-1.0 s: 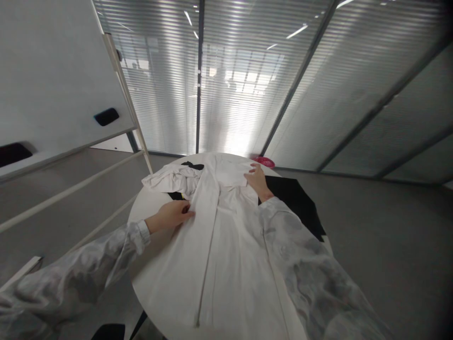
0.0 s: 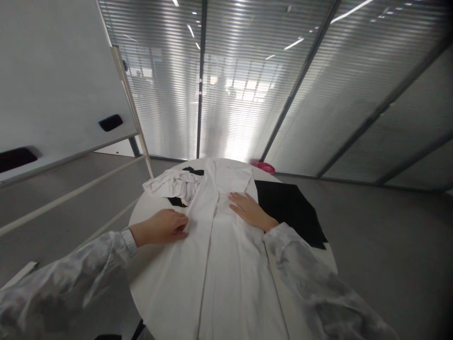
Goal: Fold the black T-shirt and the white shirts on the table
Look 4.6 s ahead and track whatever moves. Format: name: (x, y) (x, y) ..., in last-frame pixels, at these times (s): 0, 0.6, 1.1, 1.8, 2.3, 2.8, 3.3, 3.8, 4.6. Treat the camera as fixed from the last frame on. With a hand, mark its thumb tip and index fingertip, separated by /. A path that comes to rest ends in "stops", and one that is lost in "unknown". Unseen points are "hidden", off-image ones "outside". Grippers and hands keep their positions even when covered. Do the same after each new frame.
white shirt: (222, 246) (222, 247) (223, 245) (229, 227) (228, 228) (224, 188) (224, 192) (224, 192) (231, 201)
left hand: (209, 233)/(203, 231) (204, 218)/(215, 214) (211, 215)/(220, 216) (214, 217)/(218, 209) (217, 226)/(223, 229) (232, 181)/(224, 184) (235, 181)/(233, 177) (233, 180)/(226, 173) (211, 214)/(215, 212)
right hand: (256, 206)/(251, 198) (298, 237)/(284, 224) (291, 237)/(274, 232) (297, 222)/(287, 218) (294, 236)/(281, 236) (273, 185)/(276, 180) (276, 187)/(277, 183) (275, 191)/(280, 190) (298, 211)/(296, 199)

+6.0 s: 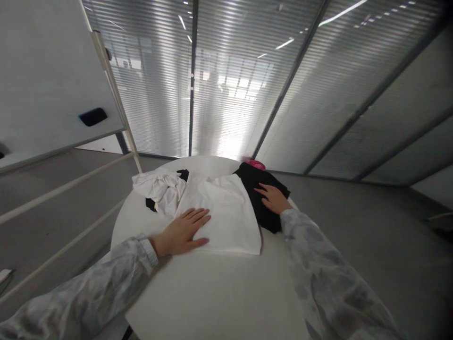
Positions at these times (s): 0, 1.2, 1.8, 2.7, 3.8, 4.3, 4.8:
white shirt: (219, 212) (214, 215) (215, 214) (216, 212) (215, 207) (239, 154) (219, 220)
left hand: (230, 241)/(237, 217) (219, 175)/(212, 172) (216, 173)/(213, 174) (236, 204)/(235, 189) (201, 225)/(208, 221) (221, 118)/(219, 122) (223, 153)/(217, 158)
right hand: (287, 199)/(279, 190) (269, 183)/(270, 184) (270, 182)/(272, 183) (257, 205)/(259, 190) (271, 247)/(266, 238) (329, 140)/(324, 140) (285, 166)/(288, 170)

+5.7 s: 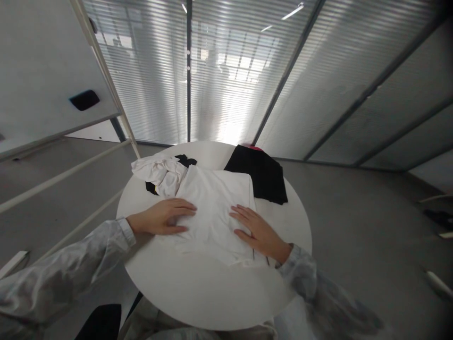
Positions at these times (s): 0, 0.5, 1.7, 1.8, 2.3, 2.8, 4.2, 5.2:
left hand: (209, 231)/(222, 215) (188, 236)/(204, 229) unknown
right hand: (260, 232)/(253, 215) (262, 254)/(256, 250) (285, 253)/(276, 246) (285, 253)/(277, 247) (288, 255)/(281, 252) (284, 250)/(281, 249) (281, 190)/(281, 188) (277, 180)/(280, 180)

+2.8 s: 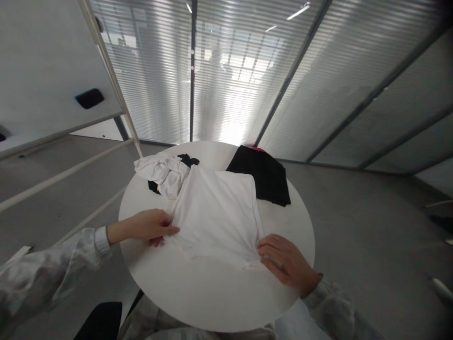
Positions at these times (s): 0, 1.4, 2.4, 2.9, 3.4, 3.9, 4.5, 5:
left hand: (205, 227)/(188, 235) (216, 178)/(214, 187) (217, 174)/(220, 171) (224, 174)/(223, 171) (219, 167)/(218, 167) (218, 171)/(219, 171) (218, 172)/(218, 178) (219, 173)/(219, 174)
right hand: (286, 253)/(283, 252) (283, 192)/(284, 190) (280, 181)/(282, 181) stops

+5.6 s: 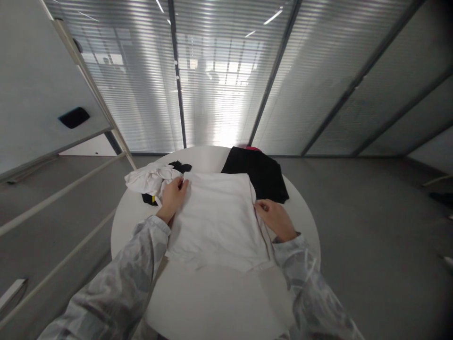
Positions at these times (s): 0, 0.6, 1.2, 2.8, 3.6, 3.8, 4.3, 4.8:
white shirt: (218, 219) (218, 218) (219, 220) (220, 219) (249, 174) stops
left hand: (211, 180)/(210, 183) (213, 180)/(210, 184) (216, 185)/(213, 184) (214, 180)/(215, 182) (252, 170)/(246, 165) (247, 179)/(241, 178) (245, 180)/(241, 181) (251, 178)/(246, 180)
right hand: (279, 205)/(279, 208) (281, 206)/(283, 208) (276, 208)/(281, 209) (275, 195)/(274, 183) (299, 171)/(309, 166) (297, 184)/(304, 179) (306, 186)/(312, 181) unknown

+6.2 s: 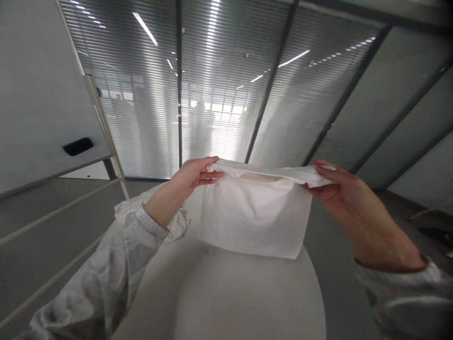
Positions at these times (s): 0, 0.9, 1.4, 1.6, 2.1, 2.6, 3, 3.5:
white shirt: (255, 206) (247, 200) (247, 200) (246, 203) (250, 192) (243, 215) (243, 210) (241, 204)
left hand: (245, 154)/(242, 159) (250, 199)/(245, 200) (245, 196)/(242, 198) (247, 203)/(242, 204) (243, 182)/(241, 184) (236, 215)/(234, 208) (251, 235)/(252, 215) (255, 235)/(252, 216)
right hand: (338, 166)/(340, 161) (299, 217)/(305, 217) (304, 219)/(310, 218) (302, 219)/(307, 220) (317, 200)/(322, 196) (302, 239)/(303, 238) (282, 245)/(283, 226) (287, 227)/(286, 213)

